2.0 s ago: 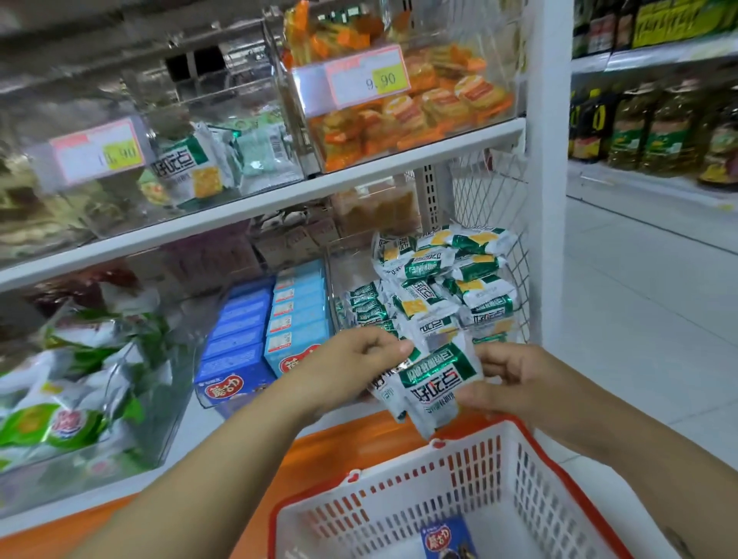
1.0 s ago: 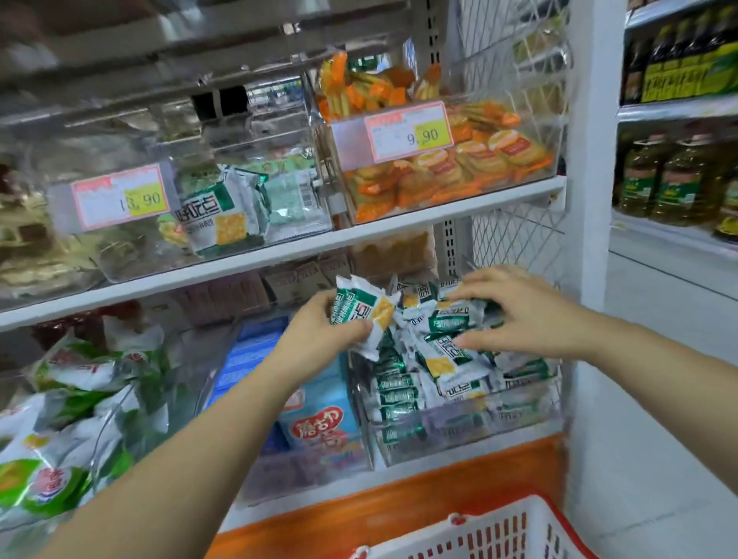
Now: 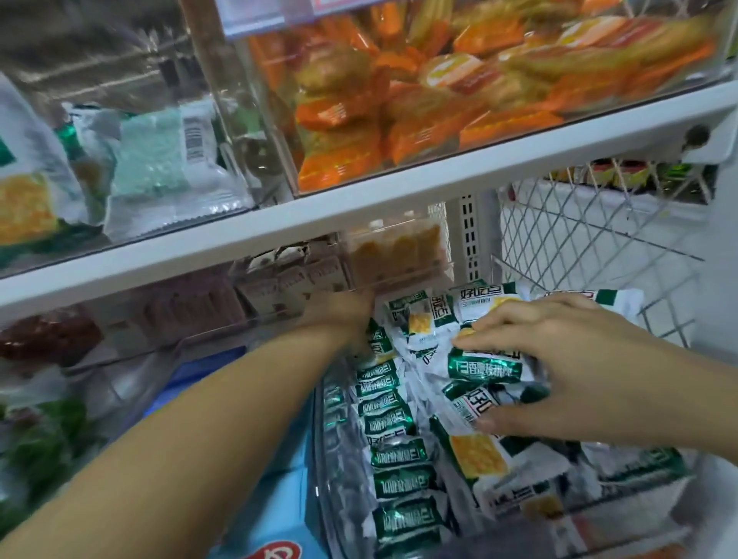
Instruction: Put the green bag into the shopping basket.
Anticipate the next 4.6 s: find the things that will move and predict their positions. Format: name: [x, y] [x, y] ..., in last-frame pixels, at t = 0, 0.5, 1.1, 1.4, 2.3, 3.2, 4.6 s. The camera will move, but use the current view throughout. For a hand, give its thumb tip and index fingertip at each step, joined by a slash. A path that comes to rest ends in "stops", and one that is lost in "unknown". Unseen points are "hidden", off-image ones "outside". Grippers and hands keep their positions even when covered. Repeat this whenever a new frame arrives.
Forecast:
green and white cracker packet: [484, 365] [484, 365] [484, 365] [484, 365] [484, 365] [484, 365] [488, 349]
green and white cracker packet: [605, 303] [605, 303] [605, 303] [605, 303] [605, 303] [605, 303] [572, 299]
left hand: [368, 349]/[368, 300] [373, 342]/[376, 330] [356, 315]/[365, 307] [359, 317]/[359, 307] [368, 334]/[366, 321] [358, 335]/[356, 340] [488, 363]/[458, 309]
right hand: [463, 428]/[429, 330] [462, 429]/[428, 331] [461, 424]/[428, 331] [462, 423]/[429, 331] [464, 420]/[430, 332] [463, 412]/[430, 330] [566, 325]/[564, 280]

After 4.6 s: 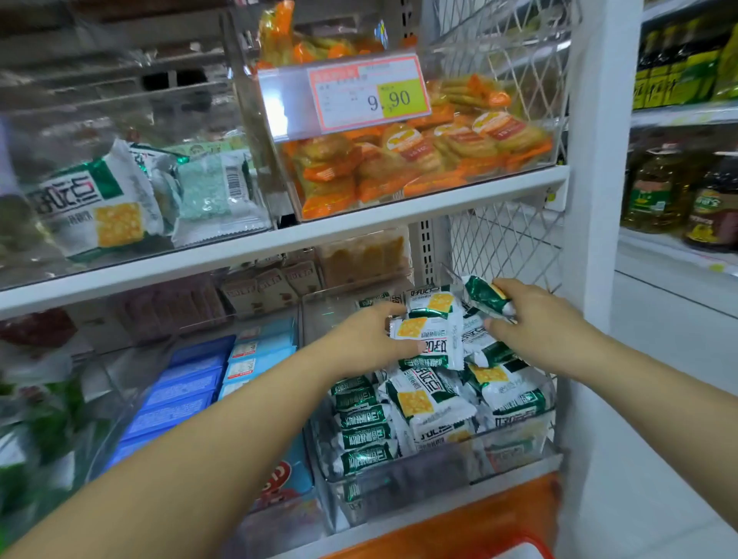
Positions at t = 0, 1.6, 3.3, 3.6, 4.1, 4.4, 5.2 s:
green and white cracker packet: [428, 331] [355, 413] hidden hidden hidden hidden hidden
green and white cracker packet: [487, 296] [376, 369] [341, 325] [343, 323] [340, 332] stops
green and white cracker packet: [383, 310] [383, 310] [383, 310] [383, 310] [383, 310] [386, 305] [356, 290]
green and white cracker packet: [428, 300] [428, 300] [428, 300] [428, 300] [428, 300] [429, 302] [405, 288]
left hand: [427, 341]/[410, 304] [387, 386]/[385, 337] [336, 331]/[348, 295] [339, 323]/[342, 299] [334, 317]/[340, 298] [397, 317]/[393, 280] [366, 294]/[356, 273]
right hand: [482, 315]/[485, 284] [405, 396]/[389, 353] [428, 363]/[414, 320] [427, 362]/[413, 320] [427, 301]/[423, 262] [430, 306]/[422, 266] [414, 285]/[409, 252]

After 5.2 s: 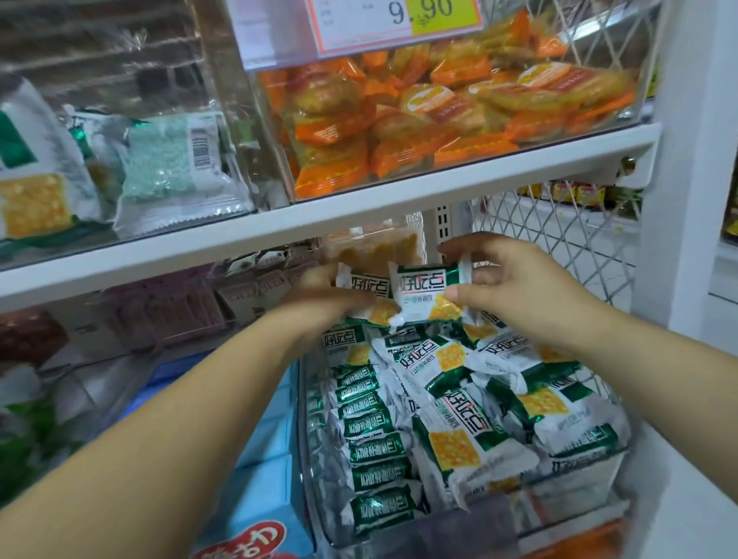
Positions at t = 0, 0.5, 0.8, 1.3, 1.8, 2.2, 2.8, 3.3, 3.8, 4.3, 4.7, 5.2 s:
green and white cracker packet: [367, 294] [354, 364] hidden hidden hidden hidden hidden hidden hidden hidden hidden hidden
green and white cracker packet: [429, 292] [392, 336] [354, 320] [352, 361] [355, 363] hidden hidden hidden hidden hidden hidden hidden
green and white cracker packet: [431, 362] [431, 362] [431, 362] [431, 362] [431, 362] [444, 370] [427, 326] [384, 399] hidden hidden hidden hidden
green and white cracker packet: [522, 356] [522, 356] [522, 356] [522, 356] [522, 356] [530, 375] [472, 322] [411, 345] [344, 370] [358, 389] hidden hidden
left hand: [379, 298]/[366, 273] [377, 310]/[396, 313] [365, 335]/[357, 283] [356, 365]/[364, 321] [353, 362]/[358, 314] [445, 368]/[411, 336] [419, 353]/[432, 307] [413, 360]/[408, 347] [350, 382]/[349, 320] [360, 402]/[358, 342] [482, 421]/[461, 343] [472, 449]/[482, 358]
right hand: [439, 288]/[432, 247] [401, 333]/[399, 288] [422, 341]/[414, 287] [449, 382]/[449, 355] [479, 407]/[452, 315] [517, 406]/[498, 332] [513, 360]/[486, 315] [457, 402]/[432, 323] [496, 489]/[458, 406] [506, 479]/[469, 383] [522, 453]/[500, 367] [547, 426]/[517, 377]

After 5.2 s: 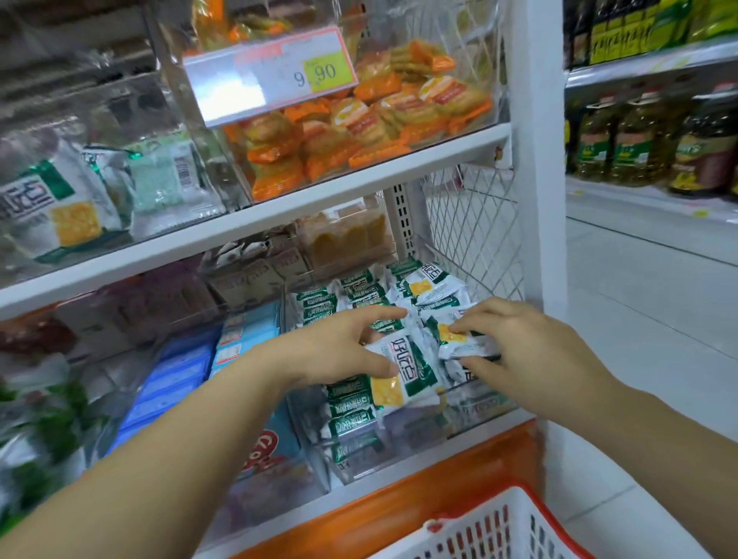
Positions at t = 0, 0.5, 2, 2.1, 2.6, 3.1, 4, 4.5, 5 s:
green and white cracker packet: [400, 371] [373, 341] hidden hidden hidden hidden hidden hidden hidden
green and white cracker packet: [461, 335] [421, 317] [336, 365] [334, 378] [341, 385] [338, 391] [329, 404] hidden hidden
green and white cracker packet: [428, 284] [428, 284] [428, 284] [428, 284] [428, 284] [434, 280] [332, 367] [333, 405] [336, 406]
left hand: [404, 367]/[414, 306] [359, 324]/[378, 317] [328, 364]/[355, 318] [321, 369]/[353, 337] [342, 347]/[351, 330] [442, 287]/[417, 255] [290, 410]/[290, 366] [293, 476]/[301, 426] [290, 476]/[296, 432]
right hand: [457, 346]/[438, 316] [454, 325]/[436, 321] [431, 372]/[410, 353] [431, 373]/[410, 354] [436, 364]/[414, 343] [460, 339]/[443, 325] [343, 374]/[338, 345] [323, 399]/[312, 378] [395, 394]/[383, 367]

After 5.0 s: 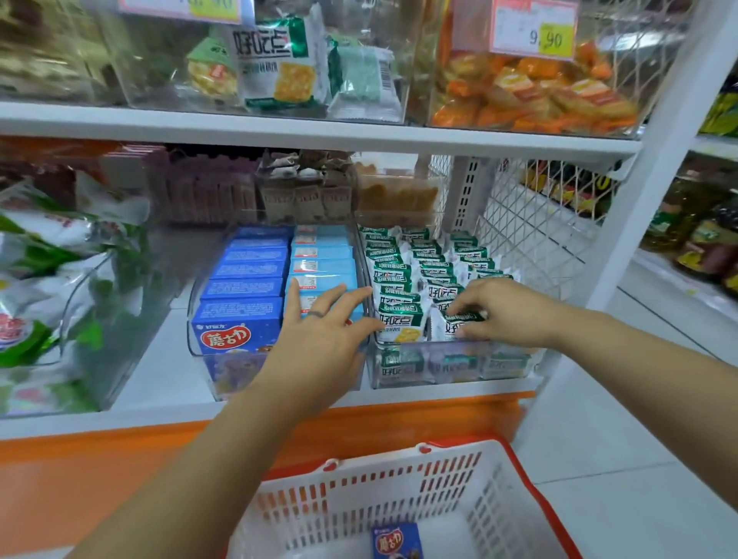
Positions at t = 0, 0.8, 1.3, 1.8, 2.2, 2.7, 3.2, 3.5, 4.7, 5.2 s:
green and white cracker packet: [457, 323] [475, 356] [452, 471] [467, 438] [443, 472] [433, 461] [437, 453] [429, 467] [410, 323] [405, 327]
left hand: [350, 364]/[366, 331] [440, 360]/[431, 329] [452, 447]/[429, 449] [434, 480]/[435, 472] [419, 440]/[445, 469] [429, 465]/[419, 441] [397, 435]/[415, 450] [396, 440]/[404, 456] [402, 355]/[416, 311] [418, 349]/[431, 303]
right hand: [452, 330]/[443, 308] [471, 354]/[471, 338] [459, 496]/[443, 436] [486, 451]/[456, 428] [445, 494]/[431, 454] [473, 434]/[463, 443] [479, 430]/[471, 415] [462, 473]/[466, 411] [456, 287]/[446, 269] [447, 317]/[456, 289]

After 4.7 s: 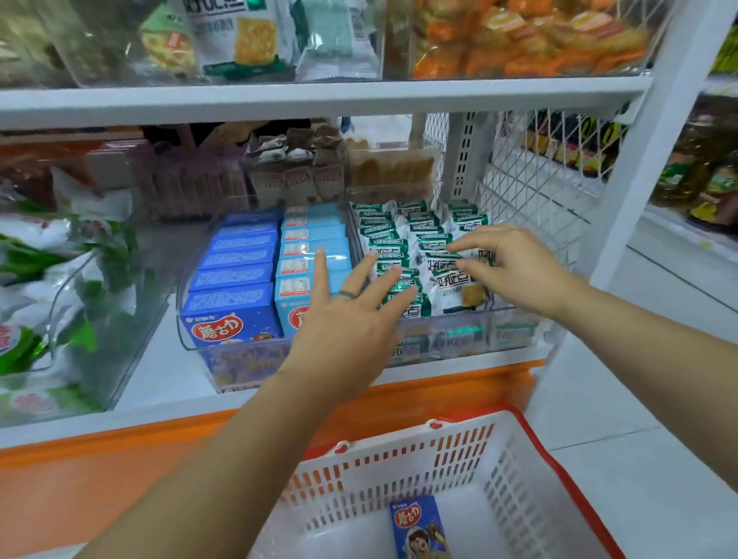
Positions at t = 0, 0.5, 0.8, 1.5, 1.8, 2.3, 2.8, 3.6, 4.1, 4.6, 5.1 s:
green and white cracker packet: [454, 288] [458, 290] [479, 282] [448, 451] [469, 410] [475, 406] [468, 405] [427, 432] [448, 419] [440, 353] [387, 234]
left hand: [398, 333]/[410, 287] [415, 325]/[426, 277] [437, 316]/[424, 263] [428, 419]/[431, 415] [438, 438]/[445, 431] [446, 441]/[438, 420] [432, 429]/[427, 414] [431, 439]/[420, 390] [429, 426]/[424, 417] [384, 346]/[401, 337] [349, 259]/[361, 251]
right hand: [451, 258]/[440, 240] [445, 290]/[453, 260] [468, 290]/[480, 271] [453, 420]/[444, 406] [474, 417]/[446, 408] [479, 403]/[448, 407] [475, 397]/[445, 401] [461, 406]/[456, 371] [483, 399]/[466, 412] [467, 360]/[459, 339] [397, 243]/[390, 229]

